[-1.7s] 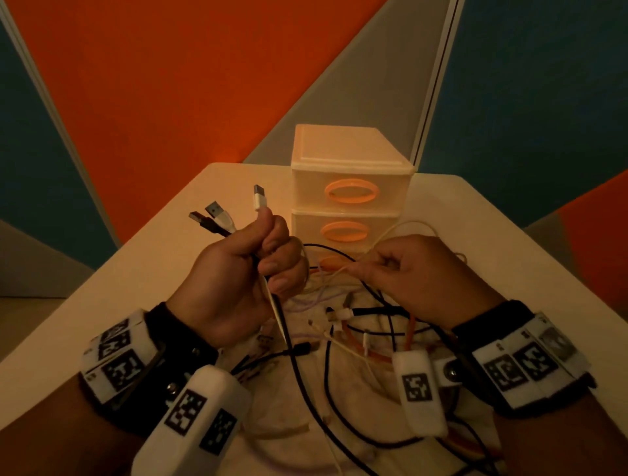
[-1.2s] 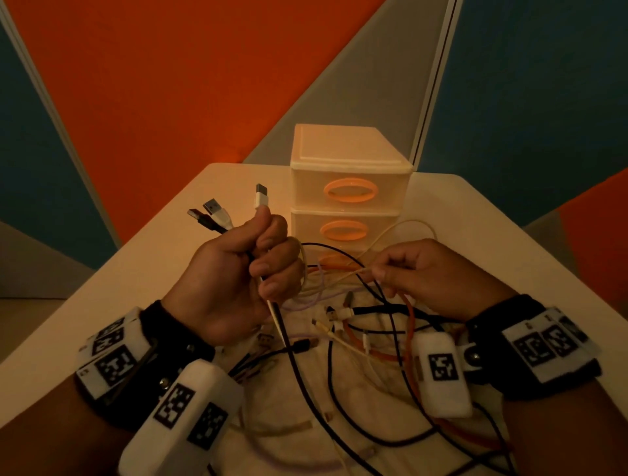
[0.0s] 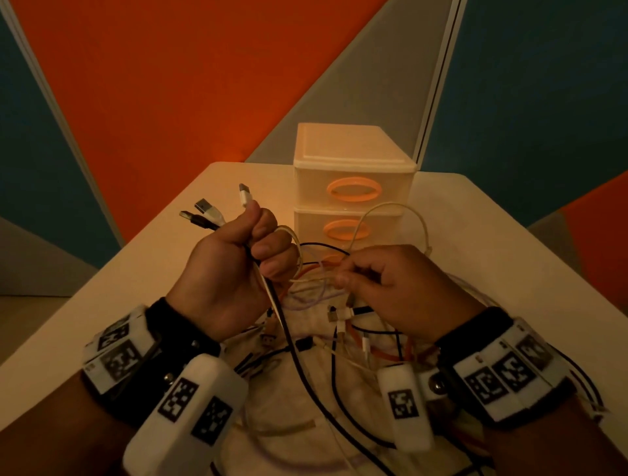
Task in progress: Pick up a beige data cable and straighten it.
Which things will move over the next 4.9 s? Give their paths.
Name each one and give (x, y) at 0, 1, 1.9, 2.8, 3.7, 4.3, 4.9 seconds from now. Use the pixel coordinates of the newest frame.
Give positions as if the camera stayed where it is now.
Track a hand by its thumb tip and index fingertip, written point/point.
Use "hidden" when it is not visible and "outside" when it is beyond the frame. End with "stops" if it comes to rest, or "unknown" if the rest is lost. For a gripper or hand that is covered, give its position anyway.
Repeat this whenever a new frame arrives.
beige data cable: (319, 279) (326, 265) (320, 245) (341, 252) (340, 260) (346, 251) (349, 242)
black and white USB cable bunch: (292, 351) (297, 358) (284, 348) (272, 351) (269, 351) (265, 361) (269, 367)
tangle of orange, black and purple cables: (368, 339) (368, 339) (359, 320) (377, 325) (373, 321) (385, 316) (394, 312)
left hand: (262, 207)/(258, 238) (311, 233)/(293, 269) (222, 187)/(224, 216) (209, 178)/(210, 208) (202, 178)/(206, 209) (222, 183)/(222, 217) (224, 186)/(225, 221)
right hand: (336, 275)/(336, 286) (347, 228)/(382, 249) (349, 244)/(362, 251) (419, 243)/(421, 243) (394, 279)/(399, 265) (414, 251)/(419, 244) (411, 235)/(423, 222)

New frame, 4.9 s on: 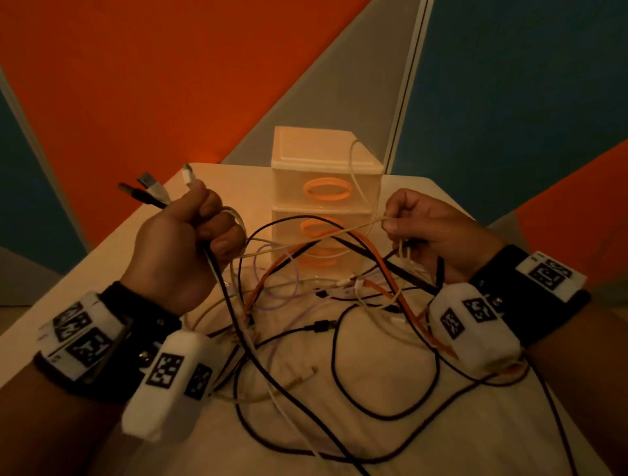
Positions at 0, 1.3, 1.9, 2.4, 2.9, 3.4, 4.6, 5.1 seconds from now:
beige data cable: (324, 237) (335, 241) (335, 236) (342, 223) (336, 278) (265, 272) (278, 254) (282, 266)
black and white USB cable bunch: (250, 353) (245, 360) (248, 354) (247, 358) (246, 354) (263, 347) (284, 340) (279, 347)
tangle of orange, black and purple cables: (363, 294) (366, 301) (366, 297) (370, 301) (367, 316) stops
left hand: (205, 184)/(207, 217) (232, 193)/(226, 228) (223, 190)/(219, 224) (230, 192)/(224, 227) (222, 188)/(218, 222) (228, 188)/(230, 226) (231, 196)/(240, 227) (218, 193)/(224, 224)
right hand: (379, 230)/(389, 218) (401, 220)/(399, 209) (392, 222)/(392, 204) (414, 177)/(421, 179) (425, 230)/(413, 217) (261, 282)/(270, 268) (292, 279)/(265, 249) (302, 278)/(315, 309)

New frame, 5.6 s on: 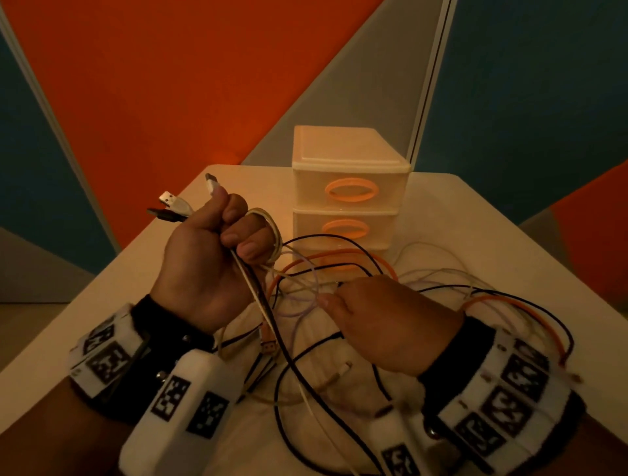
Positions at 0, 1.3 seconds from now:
beige data cable: (294, 280) (312, 278)
black and white USB cable bunch: (289, 358) (310, 365)
left hand: (226, 186)/(229, 219) (256, 201)/(262, 237)
right hand: (321, 294)/(345, 322) (339, 284)/(337, 306)

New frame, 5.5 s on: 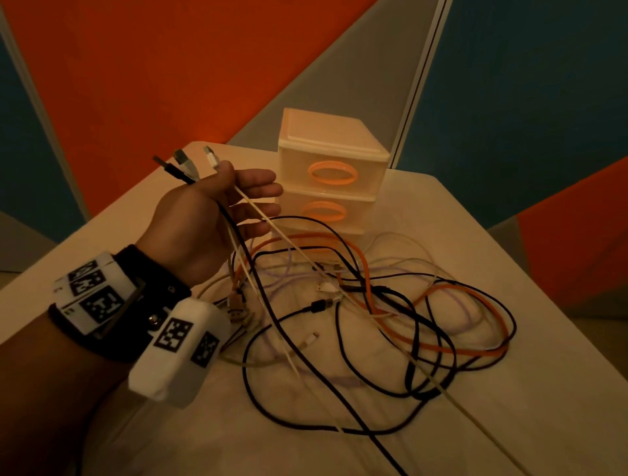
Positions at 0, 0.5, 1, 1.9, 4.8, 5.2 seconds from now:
beige data cable: (329, 280) (326, 296) (326, 300) (299, 309) hidden hidden
black and white USB cable bunch: (285, 339) (287, 337) (276, 325) (285, 328) hidden hidden
left hand: (226, 163)/(270, 179) (273, 187)/(317, 214) (280, 193)/(324, 224) (305, 230)/(334, 269) unknown

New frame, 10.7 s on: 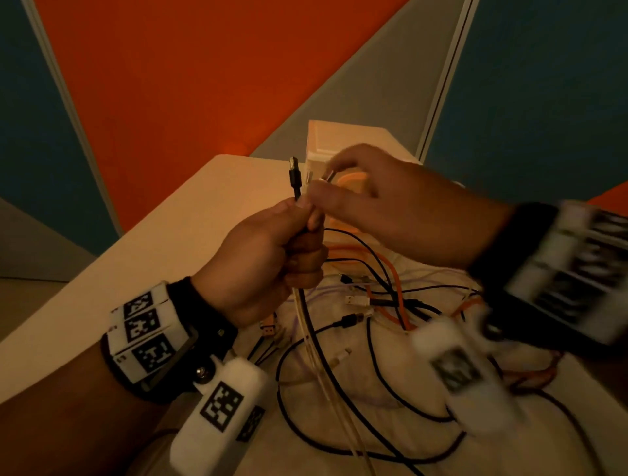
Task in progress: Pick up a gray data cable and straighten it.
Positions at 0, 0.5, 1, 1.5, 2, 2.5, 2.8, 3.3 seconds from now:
beige data cable: (322, 373) (315, 372) (289, 382) (278, 391) (277, 396) (279, 390) (272, 376) (249, 374)
black and white USB cable bunch: (324, 363) (318, 367) (289, 378) (275, 381) (274, 391) (280, 381) (270, 368) (249, 365)
gray data cable: hidden hidden hidden (429, 245) (429, 245) (405, 250) (427, 242) (388, 248)
left hand: (311, 203)/(308, 230) (325, 240)/(314, 254) (301, 213)/(299, 247) (297, 191)/(311, 247) (307, 208)/(315, 269) (295, 197)/(313, 261) (298, 202)/(309, 268) (279, 195)/(284, 254)
right hand: (304, 177)/(318, 174) (277, 189)/(299, 207) (271, 202)/(270, 184) (405, 467)/(378, 432) (396, 379)/(396, 359) (402, 253)/(401, 256) (446, 243)/(443, 248) (394, 250)/(388, 251)

